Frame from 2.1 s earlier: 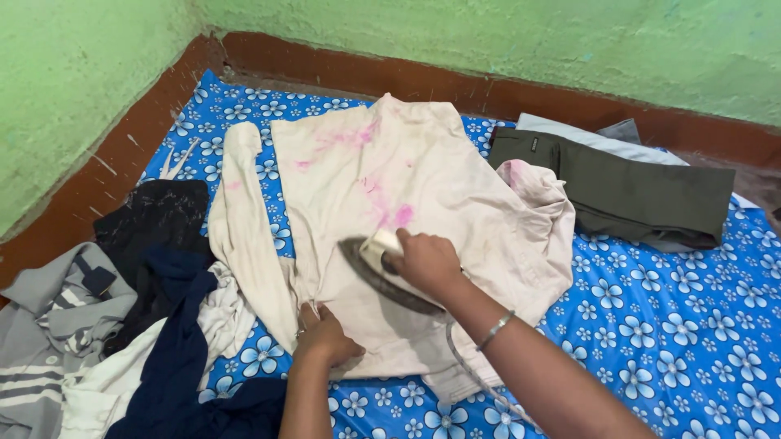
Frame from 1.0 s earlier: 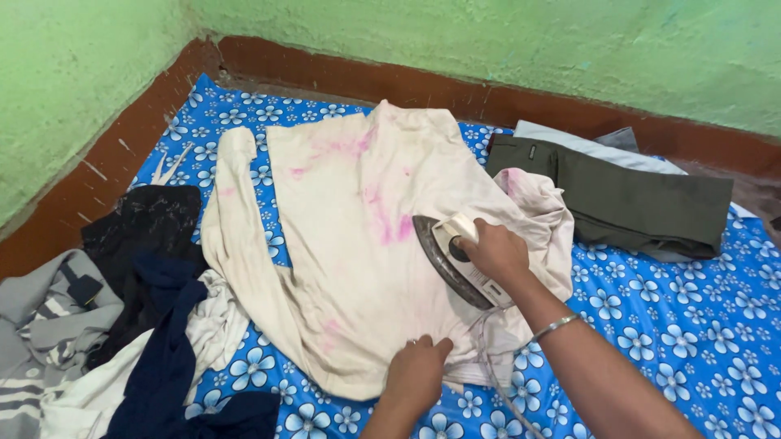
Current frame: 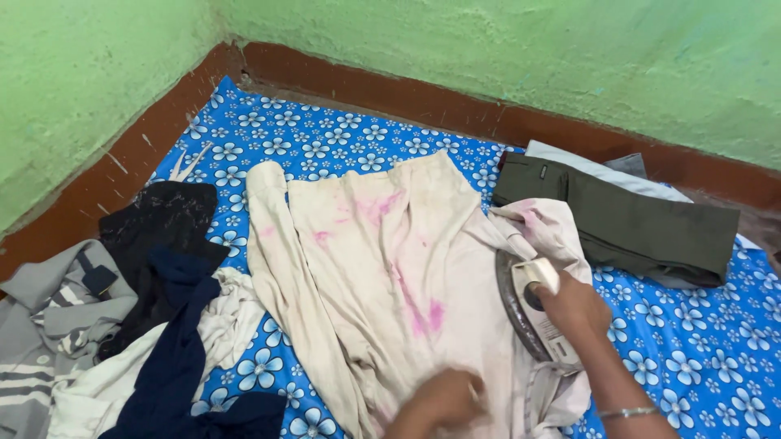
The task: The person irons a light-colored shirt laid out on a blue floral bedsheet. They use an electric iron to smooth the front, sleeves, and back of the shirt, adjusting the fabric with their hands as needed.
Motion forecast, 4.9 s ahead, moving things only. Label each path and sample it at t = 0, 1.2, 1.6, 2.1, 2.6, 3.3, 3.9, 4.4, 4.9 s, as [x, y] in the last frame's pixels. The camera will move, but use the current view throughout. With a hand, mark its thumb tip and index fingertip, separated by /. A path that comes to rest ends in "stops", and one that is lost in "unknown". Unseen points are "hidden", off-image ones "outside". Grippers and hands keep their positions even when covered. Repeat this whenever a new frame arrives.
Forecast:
cream shirt with pink stains: [397, 305] [397, 298] [397, 298] [400, 289] [401, 290] [401, 290] [401, 290] [398, 293] [385, 289]
electric iron: [535, 307] [396, 270] [452, 273] [444, 259] [448, 237] [448, 226] [438, 221] [438, 224] [421, 216]
left hand: [482, 398]/[477, 376] [377, 346]/[335, 302] [397, 258]/[385, 235] [362, 256]/[342, 228] [396, 307]/[372, 267] [395, 307]/[371, 266] [394, 309]/[368, 268] [322, 215]/[304, 201] [342, 303]/[309, 260]
right hand: [534, 288]/[557, 283] [394, 256]/[408, 241] [452, 258]/[473, 250] [445, 244]/[465, 236] [449, 218]/[471, 213] [449, 204]/[468, 197] [436, 202]/[454, 194] [435, 205]/[452, 196] [426, 201]/[440, 183]

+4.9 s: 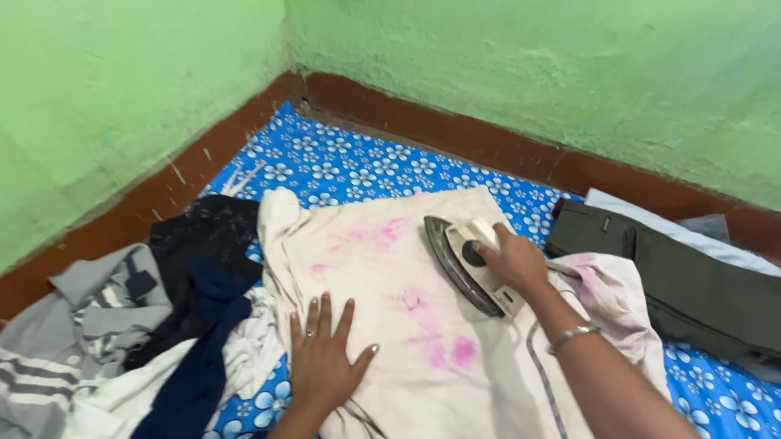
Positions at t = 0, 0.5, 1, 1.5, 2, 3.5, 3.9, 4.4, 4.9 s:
electric iron: [471, 263] [375, 286] [378, 277] [425, 295] [468, 265] [488, 250] [491, 286] [494, 382] [528, 355]
left hand: [379, 345]/[351, 294] [379, 347]/[324, 302] [377, 348]/[323, 304] [374, 348]/[321, 304] [375, 349]/[323, 301] [378, 351]/[330, 300] [377, 349]/[331, 302] [377, 346]/[333, 300] [386, 368]/[345, 326]
right hand: [478, 248]/[495, 232] [379, 272]/[391, 252] [381, 260]/[394, 242] [421, 277]/[438, 262] [467, 243]/[490, 235] [500, 238]/[509, 209] [501, 276]/[512, 242] [508, 384]/[508, 342] [535, 345]/[550, 322]

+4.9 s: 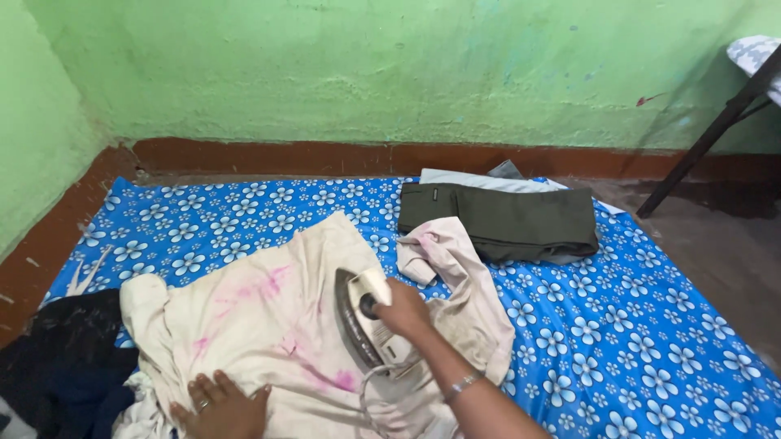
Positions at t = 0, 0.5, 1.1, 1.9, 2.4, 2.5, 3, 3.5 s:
cream shirt with pink stains: [305, 351] [307, 342] [327, 293] [372, 281] [346, 241] [347, 290] [326, 338] [316, 347]
electric iron: [370, 320] [477, 326] [464, 321] [479, 325] [479, 325] [479, 325] [479, 325] [439, 314]
left hand: [270, 387]/[217, 371] [355, 409]/[352, 398] [294, 253]/[301, 247] [342, 234]/[345, 218] [198, 129]/[204, 118] [257, 142]/[248, 131] [383, 394]/[362, 355] [422, 426]/[422, 405]
right hand: [374, 309]/[383, 286] [484, 312]/[485, 294] [480, 345]/[481, 322] [401, 323]/[407, 283] [485, 115]/[454, 81] [416, 128]/[399, 108] [517, 340]/[549, 306] [453, 305]/[459, 287]

